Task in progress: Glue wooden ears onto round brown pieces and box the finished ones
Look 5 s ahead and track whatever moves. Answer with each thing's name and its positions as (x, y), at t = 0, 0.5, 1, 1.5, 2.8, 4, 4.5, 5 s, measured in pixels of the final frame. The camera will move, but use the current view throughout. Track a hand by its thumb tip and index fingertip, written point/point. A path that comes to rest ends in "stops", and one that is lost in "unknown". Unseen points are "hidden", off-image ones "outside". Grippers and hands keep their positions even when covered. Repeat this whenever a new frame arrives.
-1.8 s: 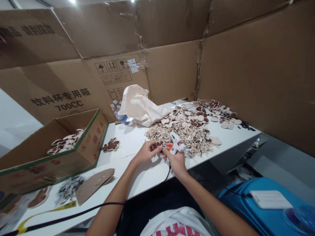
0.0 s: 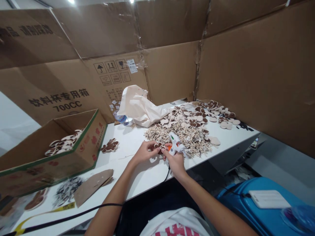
white hot glue gun: (176, 144) (176, 144) (177, 145) (173, 145) (168, 147) (169, 147) (171, 147) (177, 145)
brown bunny-shaped piece: (159, 147) (159, 147) (160, 145) (151, 137) (153, 137) (153, 137) (152, 136) (160, 146)
left hand: (161, 149)/(159, 151) (160, 149)/(159, 152) (162, 149)/(161, 147) (152, 137)/(153, 137) (153, 137)/(151, 135) (153, 137)/(150, 135) (152, 136)/(149, 135) (159, 144)/(159, 144)
right hand: (163, 148)/(166, 146) (162, 148)/(166, 146) (164, 147)/(167, 146) (163, 145)/(164, 148) (160, 150)/(161, 159) (161, 150)/(162, 158) (163, 149)/(162, 156) (168, 144)/(167, 147)

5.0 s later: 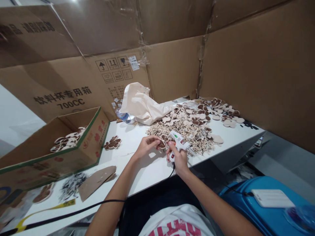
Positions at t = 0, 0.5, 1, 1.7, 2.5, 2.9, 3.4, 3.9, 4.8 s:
small pale wooden ear: hidden hidden hidden hidden (155, 142) (158, 142) (162, 146) stops
left hand: (161, 141)/(161, 141) (153, 135)/(154, 136) (151, 135)/(151, 136) (153, 142)/(154, 141) (156, 140)/(155, 142) (158, 144)/(157, 142) (163, 149)/(162, 147) (164, 149)/(160, 144) (160, 143)/(155, 141)

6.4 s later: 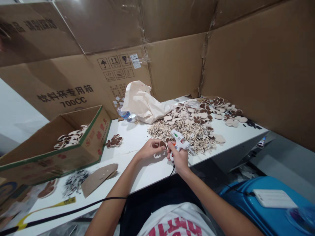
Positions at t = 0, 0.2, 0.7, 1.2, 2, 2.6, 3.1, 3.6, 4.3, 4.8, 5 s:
left hand: (167, 148)/(166, 152) (166, 147)/(166, 151) (166, 146)/(165, 152) (168, 149)/(167, 154) (167, 148)/(164, 154) (162, 141)/(164, 140) (158, 136)/(157, 135) (149, 129)/(148, 139) (165, 143)/(162, 151) (167, 147)/(165, 153) (167, 147)/(165, 154)

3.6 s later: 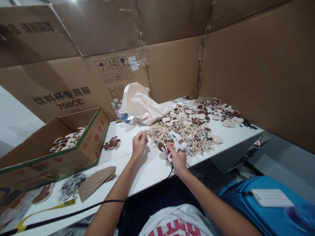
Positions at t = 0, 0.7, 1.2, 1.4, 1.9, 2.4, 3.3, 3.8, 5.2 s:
left hand: (147, 131)/(146, 141) (163, 145)/(161, 152) (166, 149)/(164, 155) (165, 149)/(163, 155) (165, 148)/(163, 153) (166, 150)/(164, 154) (153, 134)/(153, 144) (154, 135)/(155, 139) (160, 139)/(160, 142)

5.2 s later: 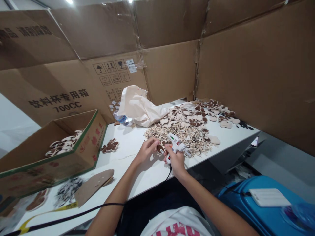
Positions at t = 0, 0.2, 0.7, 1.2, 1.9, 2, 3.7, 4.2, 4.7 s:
left hand: (158, 141)/(159, 144) (161, 145)/(160, 150) (164, 148)/(162, 153) (162, 148)/(160, 154) (165, 158)/(167, 158) (165, 158)/(166, 158) (78, 142)/(83, 142) (112, 150)/(117, 147) (118, 142)/(116, 142)

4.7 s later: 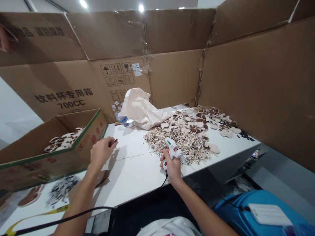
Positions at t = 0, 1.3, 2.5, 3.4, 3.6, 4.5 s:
brown bunny-shaped piece: (113, 142) (153, 141) (154, 141) (152, 139) (150, 142) (151, 167)
left hand: (117, 143)/(115, 142) (153, 141)/(153, 140) (154, 141)/(153, 140) (151, 139)/(150, 138) (150, 140)/(150, 140) (157, 148)/(156, 144)
right hand: (164, 149)/(163, 153) (160, 151)/(160, 160) (160, 152)/(160, 163) (161, 151)/(159, 160) (164, 150)/(161, 156) (169, 149)/(164, 154)

